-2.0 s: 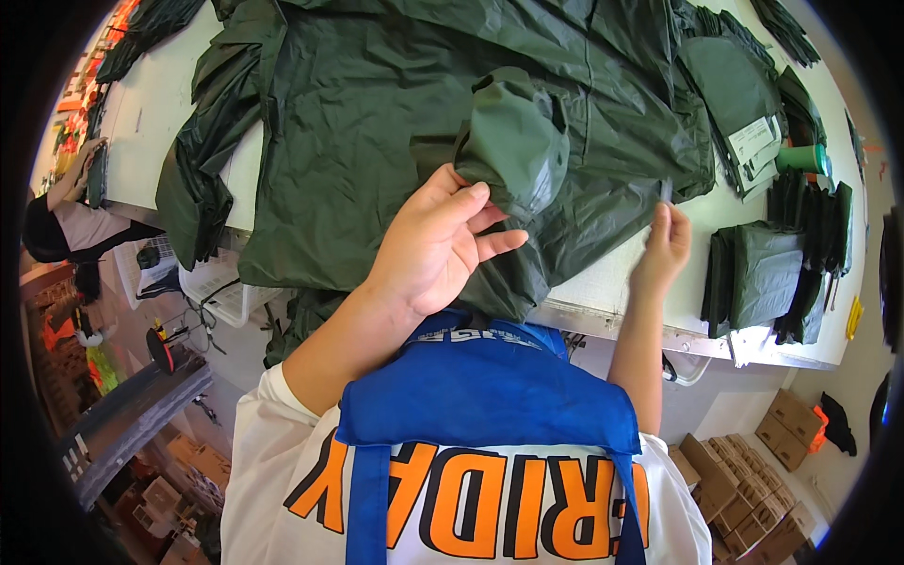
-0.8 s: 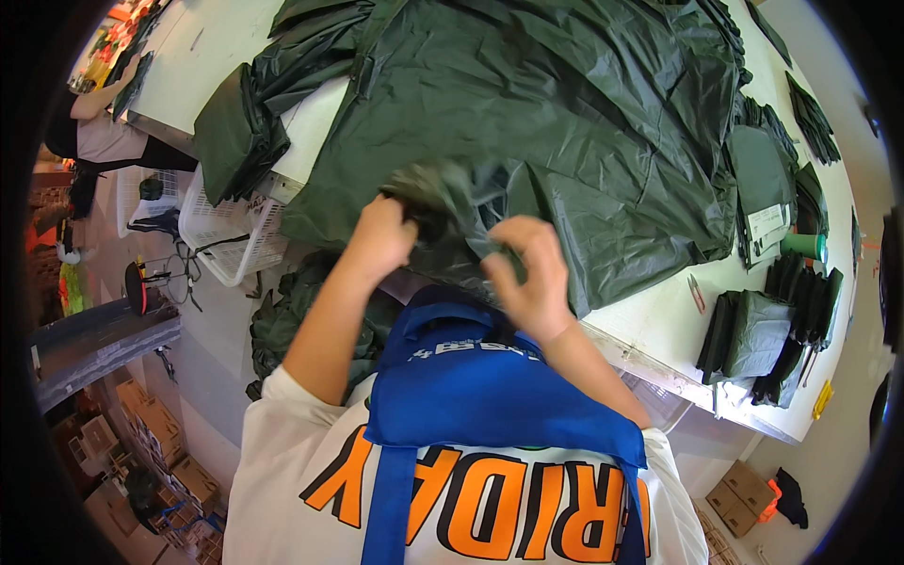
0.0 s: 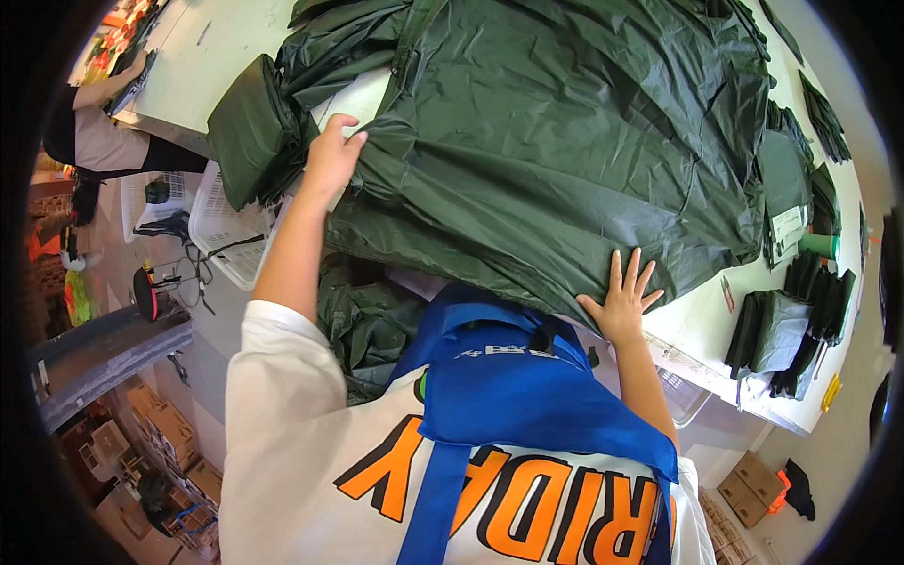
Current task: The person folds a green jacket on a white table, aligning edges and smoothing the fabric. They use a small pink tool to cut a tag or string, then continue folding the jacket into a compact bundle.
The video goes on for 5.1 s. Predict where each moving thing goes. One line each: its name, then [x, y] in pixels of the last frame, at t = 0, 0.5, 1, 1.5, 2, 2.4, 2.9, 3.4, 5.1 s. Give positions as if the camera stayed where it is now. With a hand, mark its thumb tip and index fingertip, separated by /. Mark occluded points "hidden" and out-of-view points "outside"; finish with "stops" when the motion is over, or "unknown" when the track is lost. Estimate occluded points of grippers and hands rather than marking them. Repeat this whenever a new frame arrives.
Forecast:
green rain jacket: [551, 162] [560, 162] [565, 162] [565, 152] [565, 176] [554, 156] [596, 166] [566, 183] [632, 154]
left hand: [373, 135]/[363, 122] [367, 165]/[362, 163] [402, 144]/[398, 133] [404, 111]/[394, 80] [363, 253]/[377, 226] [365, 119]/[364, 109] [385, 152]/[381, 148] [395, 127]/[363, 120] [387, 3]/outside

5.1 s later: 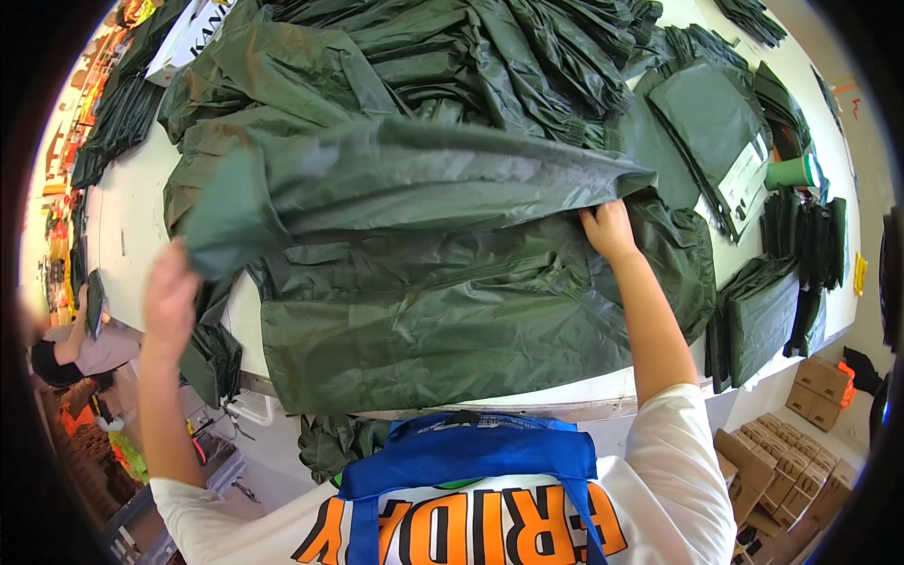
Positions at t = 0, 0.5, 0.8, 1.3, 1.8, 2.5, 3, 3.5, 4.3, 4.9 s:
green rain jacket: [466, 268] [490, 279] [480, 279] [519, 270] [481, 263] [391, 320] [520, 324] [586, 318] [564, 359] [555, 373]
pink thread snips: hidden hidden hidden hidden hidden hidden hidden hidden [707, 379] [675, 371]
left hand: [183, 282]/[184, 269] [304, 239]/[312, 221] [323, 314]/[323, 284] [471, 135]/[463, 142] [424, 157]/[421, 123] [249, 275]/[251, 252] [378, 306]/[387, 281] [495, 310]/[505, 292] [564, 361]/[586, 344] [560, 369]/[583, 362]
right hand: [584, 209]/[587, 194] [611, 245]/[610, 232] [597, 240]/[599, 225] [666, 228]/[661, 205] [575, 222]/[574, 178] [364, 274]/[344, 270] [585, 282]/[591, 263] [665, 333]/[686, 315] [674, 380]/[680, 377] [673, 367]/[650, 340]

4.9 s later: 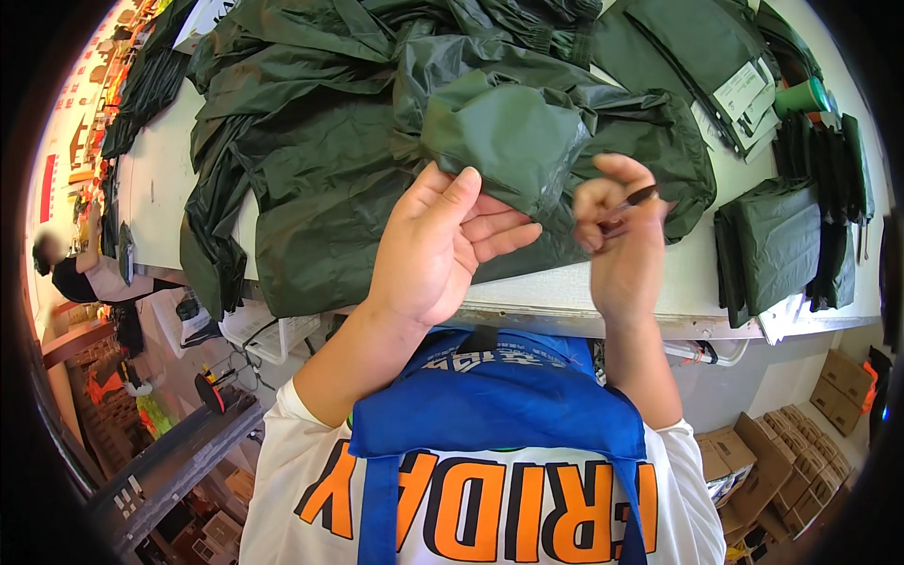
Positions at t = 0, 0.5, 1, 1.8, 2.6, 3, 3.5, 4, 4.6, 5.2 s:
green rain jacket: [459, 177] [467, 169] [460, 170] [455, 176] [428, 185] [387, 190] [414, 182] [446, 181] [417, 175] [405, 171]
pink thread snips: [631, 201] [576, 222] [571, 221] [691, 254] [694, 268] stops
left hand: [461, 169]/[495, 169] [465, 170]/[502, 181] [495, 200]/[516, 178] [475, 199]/[497, 162] [413, 222]/[464, 195] [394, 255]/[371, 270] [298, 215]/[265, 186] [275, 202]/[282, 189] [249, 170]/[255, 168] [274, 143]/[275, 144]
right hand: [624, 193]/[596, 170] [551, 237]/[577, 212] [552, 240]/[585, 214] [683, 258]/[692, 256] [590, 189]/[527, 174] [452, 186]/[460, 178] [406, 260]/[382, 228] [716, 111]/[714, 110] [580, 80]/[563, 57] [466, 49]/[492, 44]

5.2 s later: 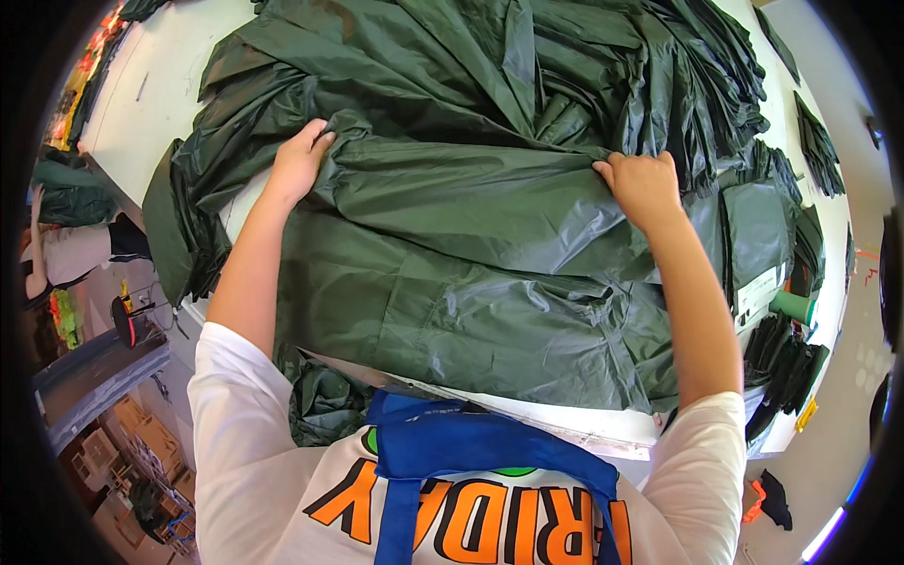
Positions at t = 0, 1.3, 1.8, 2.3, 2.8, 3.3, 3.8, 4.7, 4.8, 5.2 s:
green rain jacket: [480, 261] [460, 256] [488, 292] [497, 287] [494, 279] [486, 279] [559, 280] [566, 271] [574, 272] [602, 293]
folded green rain pants: [184, 229] [184, 229] [184, 229] [184, 229] [184, 229] [184, 229] [184, 229] [184, 229] [189, 220] [211, 262]
left hand: [326, 129]/[323, 125] [276, 112]/[274, 99] [337, 294]/[326, 245] [357, 280]/[350, 236] [368, 286]/[364, 244] [297, 281]/[305, 252] [565, 367]/[571, 306] [164, 268]/[158, 281] [173, 262]/[182, 267] [228, 298]/[238, 295]
right hand: [600, 167]/[622, 175] [666, 268]/[675, 263] [558, 381]/[559, 378] [692, 308]/[691, 302] [471, 319]/[488, 274] [435, 261]/[466, 231] [606, 311]/[603, 291] [584, 286]/[620, 267] [593, 292]/[634, 270] [330, 348]/[351, 292]

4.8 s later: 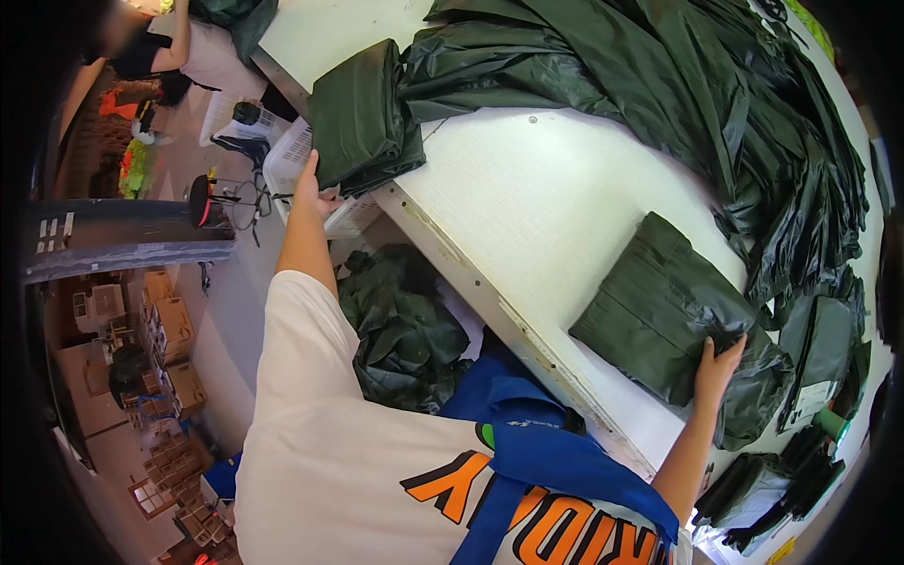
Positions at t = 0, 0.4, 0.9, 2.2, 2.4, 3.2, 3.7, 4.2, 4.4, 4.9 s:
green rain jacket: [678, 328] [694, 355] [694, 355] [694, 355] [694, 355] [694, 355] [694, 355] [694, 355] [694, 355] [746, 376]
pink thread snips: [706, 476] [706, 476] [706, 476] [706, 476] [706, 476] [736, 401] [748, 372] [787, 420] hidden hidden
folded green rain pants: [364, 119] [385, 164] [463, 236] [674, 323] [677, 330] [669, 328] [655, 327] [647, 318] [647, 318] [682, 327]
left hand: [322, 150]/[322, 163] [384, 207]/[394, 211] [477, 293]/[487, 295] [713, 337]/[762, 309] [726, 337]/[756, 322] [714, 333]/[737, 335] [717, 333]/[738, 335] [729, 321]/[757, 308] [628, 239]/[622, 199] [651, 329]/[651, 266]
right hand: [711, 341]/[745, 333] [514, 295]/[538, 255] [499, 293]/[529, 255] [690, 380]/[714, 357] [708, 425]/[735, 415] [727, 399]/[742, 388] [741, 363]/[741, 362] [781, 417]/[788, 419] [785, 403]/[789, 398] [738, 368]/[751, 357]

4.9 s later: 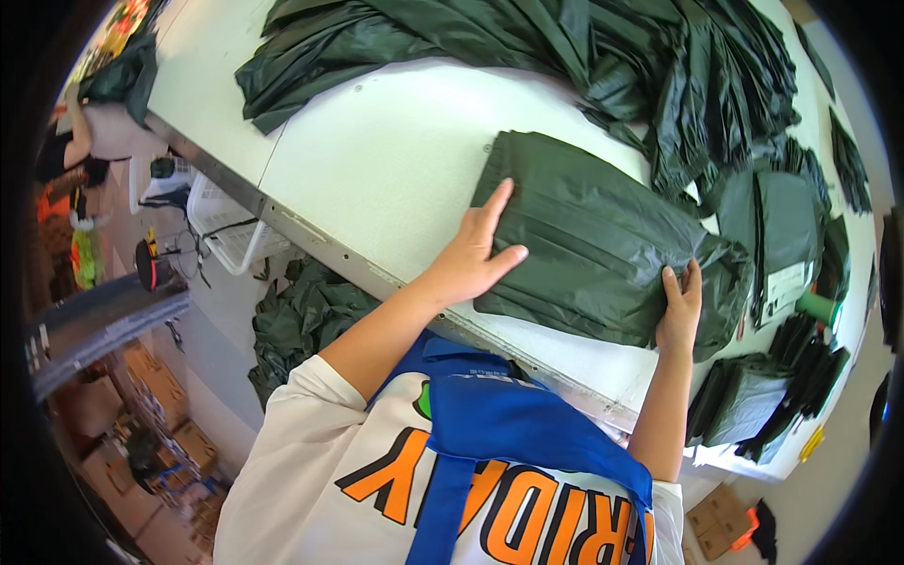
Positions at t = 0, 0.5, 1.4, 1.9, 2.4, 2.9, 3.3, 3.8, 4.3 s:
green rain jacket: [692, 275] [700, 290] [668, 289] [694, 287] [653, 321] [617, 326] [617, 330] [620, 339] [638, 343]
folded green rain pants: [582, 240] [576, 229] [570, 235] [554, 230] hidden hidden hidden hidden hidden
left hand: [524, 252]/[505, 185] [558, 266]/[584, 214] [564, 239]/[586, 187] [605, 317]/[641, 284] [666, 348]/[693, 312] [547, 314]/[559, 272] [519, 362]/[531, 354] [600, 297]/[604, 293] [602, 293]/[609, 301]
right hand: [669, 269]/[687, 254] [633, 241]/[666, 199] [735, 291]/[756, 296] [779, 309]/[772, 278] [628, 392]/[646, 340] [537, 399]/[564, 361] [540, 405]/[563, 373] [546, 398]/[560, 373] [733, 315]/[753, 313]

